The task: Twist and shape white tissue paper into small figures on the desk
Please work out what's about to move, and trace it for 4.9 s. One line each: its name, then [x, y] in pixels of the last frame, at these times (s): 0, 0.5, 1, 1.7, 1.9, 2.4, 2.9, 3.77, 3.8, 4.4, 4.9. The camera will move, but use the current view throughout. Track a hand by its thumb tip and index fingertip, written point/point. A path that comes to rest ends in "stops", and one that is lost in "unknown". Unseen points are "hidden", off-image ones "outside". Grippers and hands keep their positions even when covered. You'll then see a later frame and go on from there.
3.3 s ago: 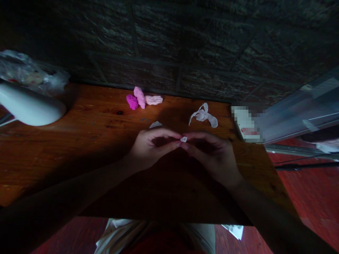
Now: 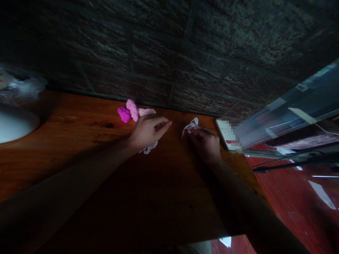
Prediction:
left hand: [170, 122]/[168, 128] [170, 122]/[168, 128] [170, 123]/[168, 128] [170, 123]/[168, 129] [179, 127]/[179, 127] [192, 134]/[197, 134] [191, 128]/[193, 129] [190, 129]/[189, 131] [190, 129]/[189, 131] [190, 129]/[188, 131] [184, 124]/[179, 125]
right hand: [190, 134]/[188, 132] [190, 134]/[188, 132] [189, 135]/[187, 133] [190, 134]/[189, 135] [194, 135]/[192, 135] [196, 136]/[192, 137] [217, 127]/[210, 127] [208, 130]/[203, 129] stops

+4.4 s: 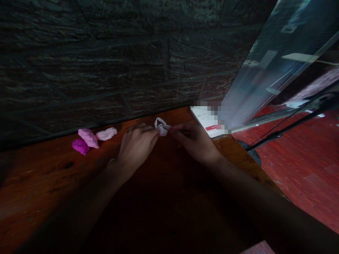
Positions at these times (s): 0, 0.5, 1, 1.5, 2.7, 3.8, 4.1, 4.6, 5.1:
crumpled white tissue wad: [112, 175] [112, 175] [113, 167] [131, 178] [124, 177] [127, 179] [126, 184] [122, 183] [120, 179]
left hand: [156, 134]/[158, 137] [136, 135]/[137, 137] [118, 174]/[124, 159] [137, 185]/[139, 165] [131, 182]/[135, 163] [133, 184]/[135, 179] [135, 186]/[137, 174] [126, 185]/[125, 180] [130, 183]/[128, 172]
right hand: [170, 131]/[168, 131] [171, 130]/[168, 131] [146, 171]/[147, 174] [129, 177]/[133, 164] [129, 181]/[133, 169] [123, 182]/[132, 181] [127, 184]/[134, 185] [127, 182]/[130, 182] [126, 180]/[132, 177]

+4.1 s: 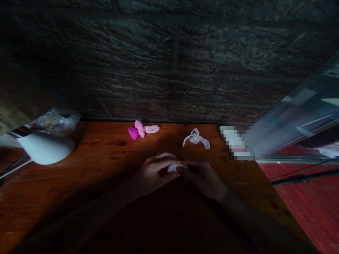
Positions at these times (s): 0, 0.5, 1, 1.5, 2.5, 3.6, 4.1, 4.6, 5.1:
crumpled white tissue wad: [175, 168] [176, 166] [175, 163] [174, 165] [159, 154] [149, 145] stops
small white tissue scrap: hidden hidden hidden hidden [185, 161] [167, 161] [169, 159] [170, 156] [167, 160]
left hand: [179, 172]/[182, 164] [174, 169]/[175, 165] [177, 168]/[173, 161] [175, 171]/[176, 165] [164, 154]/[164, 152] [171, 166]/[173, 153] [170, 165]/[175, 160] [169, 162]/[174, 153] [166, 159]/[172, 158]
right hand: [175, 168]/[174, 172] [178, 166]/[174, 168] [179, 165]/[176, 165] [176, 168]/[172, 168] [184, 159]/[179, 157] [164, 154]/[159, 159] [165, 165]/[161, 165] [166, 159]/[163, 161] [173, 155]/[166, 160]

